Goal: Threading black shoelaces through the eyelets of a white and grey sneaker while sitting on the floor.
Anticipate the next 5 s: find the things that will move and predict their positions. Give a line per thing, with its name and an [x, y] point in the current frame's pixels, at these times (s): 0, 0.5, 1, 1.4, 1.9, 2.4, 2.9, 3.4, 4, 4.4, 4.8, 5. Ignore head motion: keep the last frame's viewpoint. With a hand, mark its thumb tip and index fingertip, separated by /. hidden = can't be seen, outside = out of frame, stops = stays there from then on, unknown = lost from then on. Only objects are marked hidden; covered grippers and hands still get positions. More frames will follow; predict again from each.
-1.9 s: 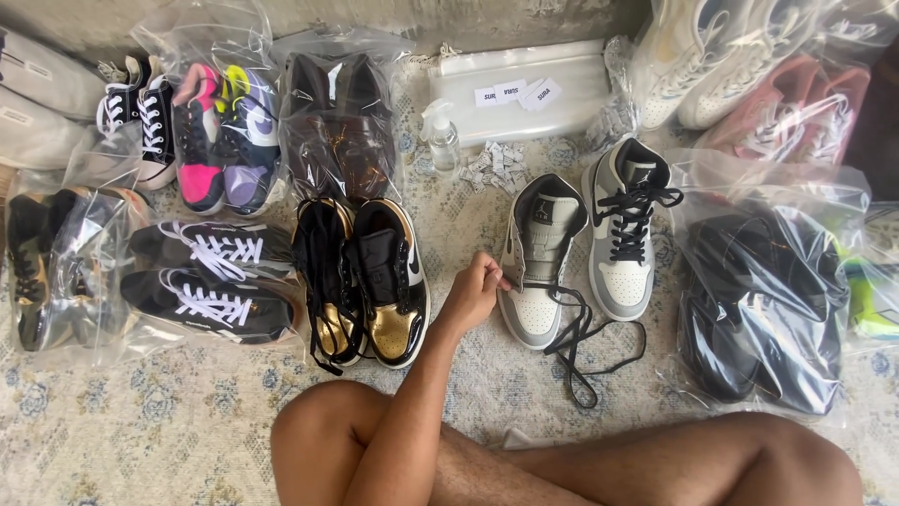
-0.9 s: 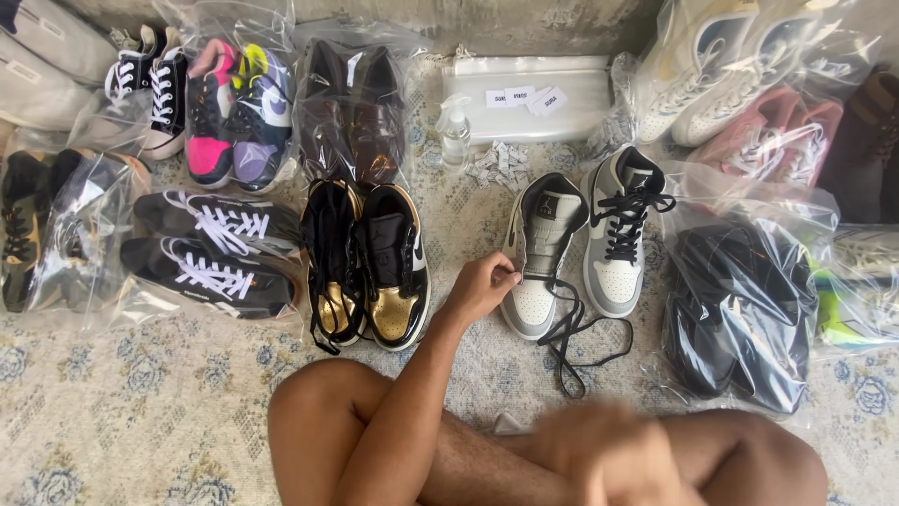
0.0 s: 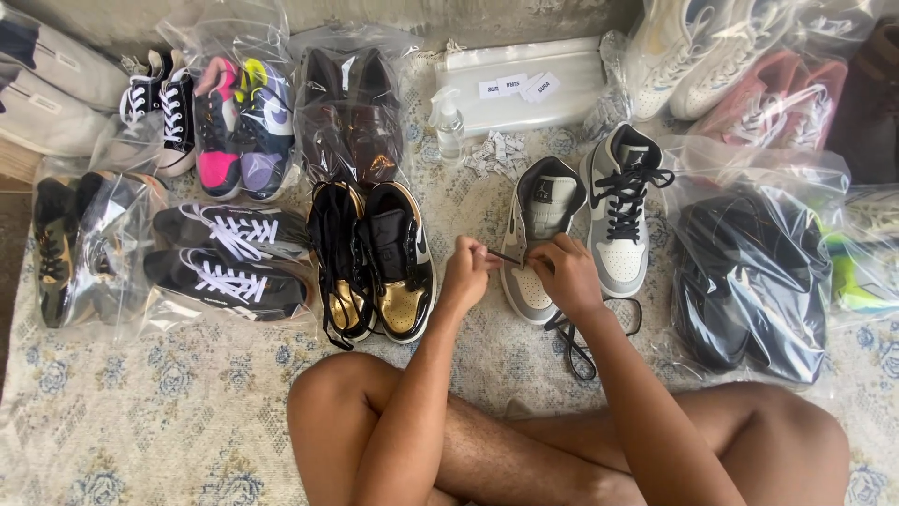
black shoelace: [573, 337] [575, 338] [578, 340] [573, 338] [575, 336] [578, 335] [574, 337] [570, 315] [557, 273] [564, 275] [558, 270] [557, 272]
left hand: [484, 251]/[483, 252] [501, 265]/[497, 250] [499, 263]/[497, 267] [516, 262]/[509, 258] [498, 251]/[498, 256] [515, 255]/[515, 258] [501, 253]/[494, 251] [522, 264]/[515, 263] [461, 251]/[463, 249] [486, 246]/[481, 232] [520, 260]/[514, 260] [511, 260]/[505, 261]
right hand: [532, 264]/[535, 260] [530, 264]/[534, 258] [532, 268]/[538, 262] [533, 271]/[540, 263] [535, 266]/[543, 259] [536, 264]/[544, 258] [535, 267]/[537, 258] [569, 273]/[565, 262] [577, 268]/[576, 268] [580, 271]/[580, 264] [571, 264]/[569, 260] [574, 264]/[574, 263]

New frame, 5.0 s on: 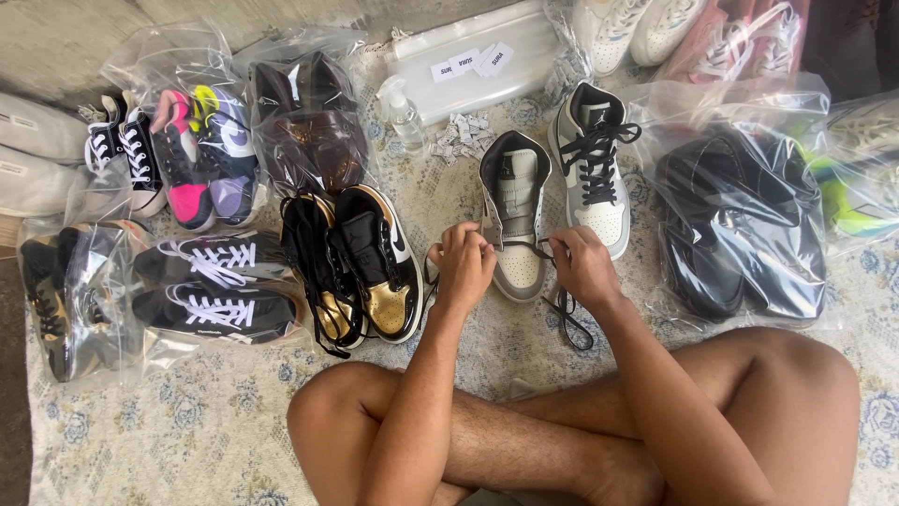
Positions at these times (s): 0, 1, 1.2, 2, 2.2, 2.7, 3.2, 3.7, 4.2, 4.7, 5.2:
black shoelace: [537, 252] [537, 262] [540, 269] [532, 289] [529, 291] [524, 262] [523, 256] [521, 246] stops
left hand: [489, 247]/[483, 249] [496, 251]/[491, 247] [488, 249]/[484, 248] [494, 249]/[490, 242] [493, 250]/[490, 249] [459, 251]/[457, 251] [490, 252]/[489, 243] [479, 251]/[479, 252] [495, 249]/[491, 249] [500, 252]/[499, 258] [498, 255]/[494, 247]
right hand: [552, 241]/[552, 240] [544, 246]/[544, 241] [554, 242]/[554, 243] [541, 247]/[541, 241] [542, 246]/[545, 246] [581, 240]/[581, 242] [545, 254]/[541, 242] [550, 247]/[546, 246] [544, 247]/[544, 247] [547, 247]/[547, 250] [548, 253]/[546, 248]

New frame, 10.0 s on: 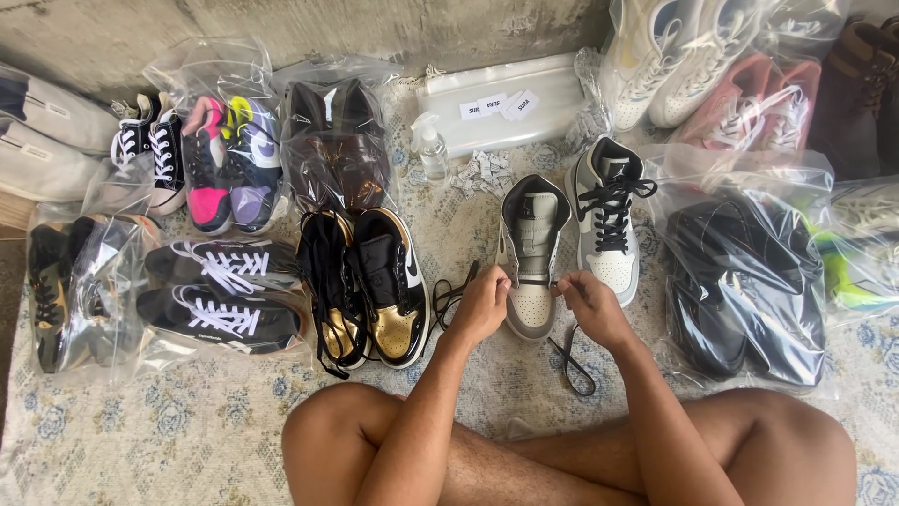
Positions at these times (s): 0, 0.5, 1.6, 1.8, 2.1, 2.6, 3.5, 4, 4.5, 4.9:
black shoelace: [535, 282] [536, 282] outside hidden outside [588, 373] [541, 291] [535, 293] [530, 313] [535, 362]
right hand: [564, 285]/[558, 290] [564, 290]/[567, 297] outside unknown

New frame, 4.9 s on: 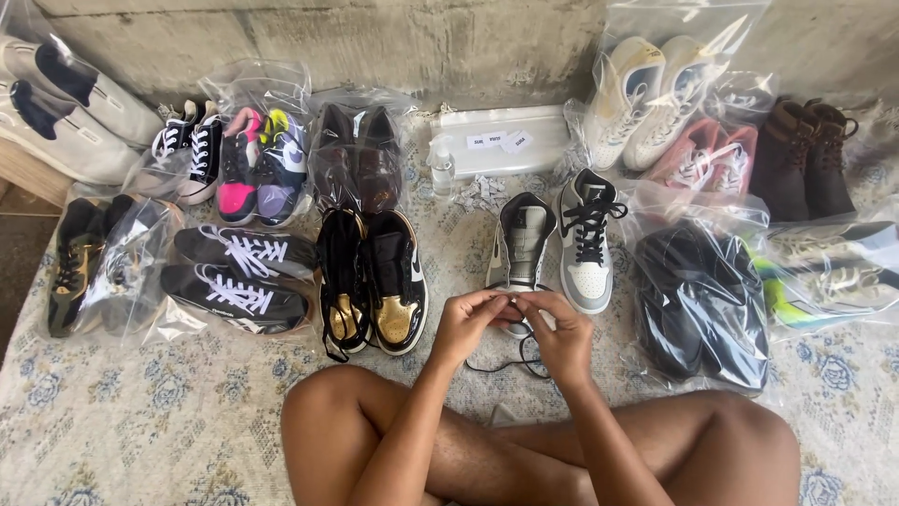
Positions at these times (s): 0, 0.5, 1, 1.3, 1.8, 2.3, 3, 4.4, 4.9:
black shoelace: [520, 344] [519, 348] [518, 353] [519, 355] [514, 357] [511, 311] [509, 316] [511, 287] [503, 298]
left hand: [507, 299]/[512, 295] [507, 302]/[519, 294] [508, 301]/[510, 295] [506, 299]/[507, 293] [508, 305]/[508, 296] [491, 288]/[490, 282] [412, 264]/[413, 254] [503, 294]/[514, 288] [477, 275]/[487, 261]
right hand: [523, 307]/[524, 298] [516, 303]/[515, 297] [514, 308]/[512, 302] [517, 308]/[515, 305] [510, 316]/[507, 314] [524, 313]/[512, 339] [565, 353]/[567, 384] [515, 293]/[513, 327] [525, 311]/[523, 345]

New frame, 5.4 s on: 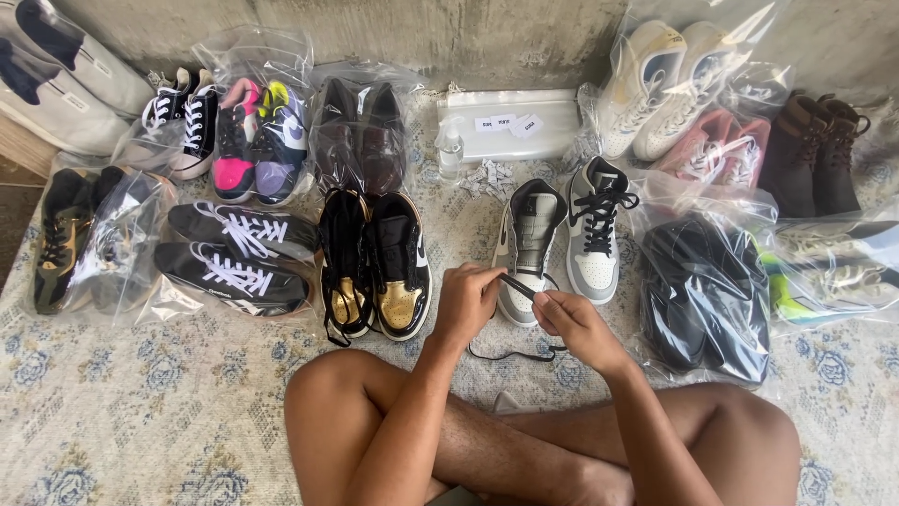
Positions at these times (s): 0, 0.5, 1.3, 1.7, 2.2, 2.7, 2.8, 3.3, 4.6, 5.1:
black shoelace: [523, 291] [537, 310] [524, 324] [536, 306] [542, 298] [551, 275] [556, 269] [574, 263] [568, 249] [569, 263]
left hand: [498, 284]/[507, 275] [542, 342]/[541, 361] [507, 301]/[526, 266] [522, 323]/[544, 298] [520, 322]/[547, 296] [525, 321]/[546, 297] [526, 321]/[545, 298] [492, 303]/[490, 287] [500, 328]/[516, 277] [541, 335]/[562, 292]
right hand: [544, 293]/[542, 328] [558, 259]/[552, 280] [548, 277]/[546, 304] [559, 266]/[555, 298] [570, 252]/[565, 287] [596, 251]/[579, 300] [603, 259]/[582, 308] [625, 201]/[597, 247] [628, 180]/[595, 219] [612, 178]/[583, 218]

